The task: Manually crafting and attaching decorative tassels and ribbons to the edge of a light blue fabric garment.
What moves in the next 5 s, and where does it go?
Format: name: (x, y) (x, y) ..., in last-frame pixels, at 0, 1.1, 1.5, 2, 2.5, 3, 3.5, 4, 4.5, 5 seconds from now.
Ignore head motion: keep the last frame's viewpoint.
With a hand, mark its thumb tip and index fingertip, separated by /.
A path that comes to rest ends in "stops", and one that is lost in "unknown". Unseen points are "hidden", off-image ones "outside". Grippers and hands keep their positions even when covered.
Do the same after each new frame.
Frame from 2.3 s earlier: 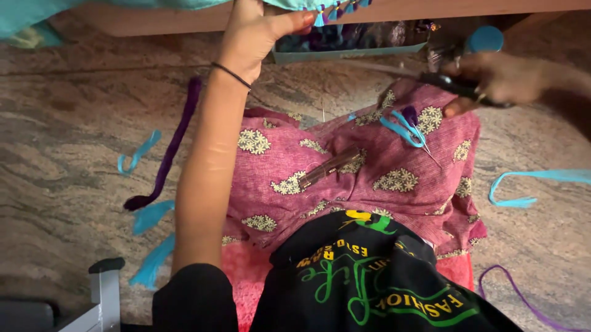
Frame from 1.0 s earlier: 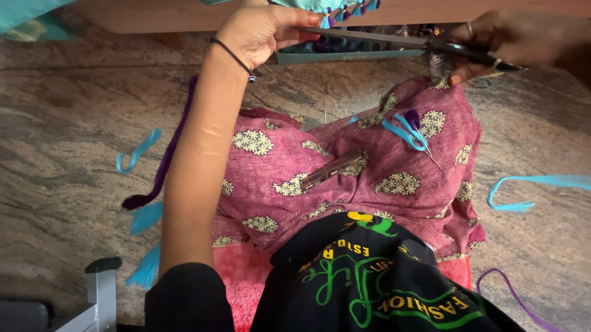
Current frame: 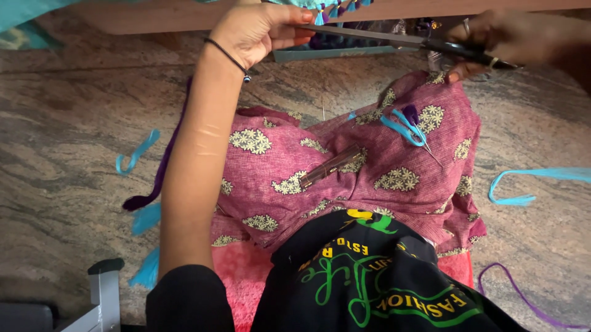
black-handled metal scissors: (420, 42) (419, 41) (424, 53) (415, 44) (422, 53) (413, 46) (418, 47) (424, 54) (421, 47) (414, 45)
light blue tasseled fabric: (295, 3) outside (207, 1) (122, 2) outside outside outside stops
right hand: (459, 77)/(453, 67) (455, 82)/(455, 56) (456, 95)/(457, 76) (441, 85)/(441, 66) (449, 96)/(466, 80) (441, 86)/(450, 74) (448, 85)/(447, 75) (451, 93)/(469, 79) (450, 87)/(450, 76) (437, 87)/(453, 73)

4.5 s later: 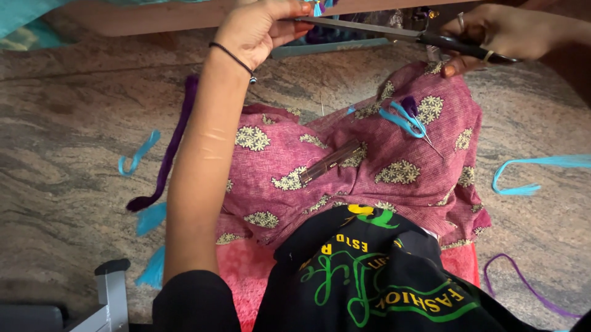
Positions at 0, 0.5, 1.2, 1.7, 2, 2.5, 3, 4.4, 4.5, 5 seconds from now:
black-handled metal scissors: (416, 36) (409, 35) (409, 36) (407, 78) (383, 144) (358, 206) (366, 198) stops
light blue tasseled fabric: (120, 4) (121, 4) (36, 18) outside outside outside outside outside outside outside
left hand: (300, 8)/(303, 2) (302, 9)/(305, 2) (302, 10)/(305, 5) (295, 38)/(289, 20) (278, 4)/(282, 12) (292, 10)/(299, 18) (308, 24)/(315, 20) (335, 28)/(328, 21) (331, 27)/(326, 19) unknown
right hand: (448, 76)/(448, 65) (434, 77)/(451, 62) (441, 76)/(453, 61) (421, 111)/(423, 91) (401, 175)/(417, 162) (394, 219)/(387, 204) (327, 27)/(324, 18) (334, 21)/(321, 25) (334, 19)/(319, 18) (331, 1)/(323, 6)

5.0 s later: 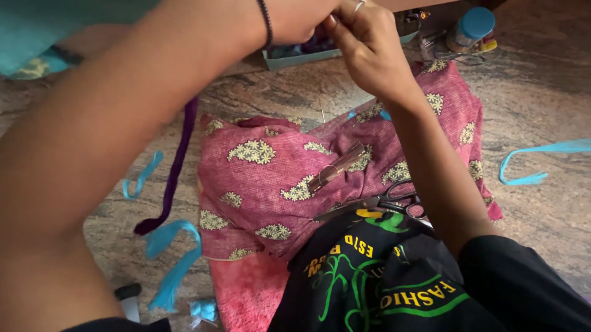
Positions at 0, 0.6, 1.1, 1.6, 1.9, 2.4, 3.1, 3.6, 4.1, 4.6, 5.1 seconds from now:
black-handled metal scissors: (377, 201) (377, 201) (379, 206) (379, 149) (394, 51) (376, 52) (387, 58) (382, 54) (384, 53) (388, 48) (389, 44)
light blue tasseled fabric: (83, 17) (81, 8) outside outside outside outside outside stops
right hand: (325, 14)/(317, 19) (342, 79)/(336, 81) (412, 216)/(398, 197) (400, 178)/(407, 164) (384, 130)/(411, 108) (372, 120)/(409, 111) (380, 119)/(410, 111) (378, 121)/(416, 113) (381, 116)/(412, 109) (381, 120)/(414, 101) (384, 112)/(425, 103)

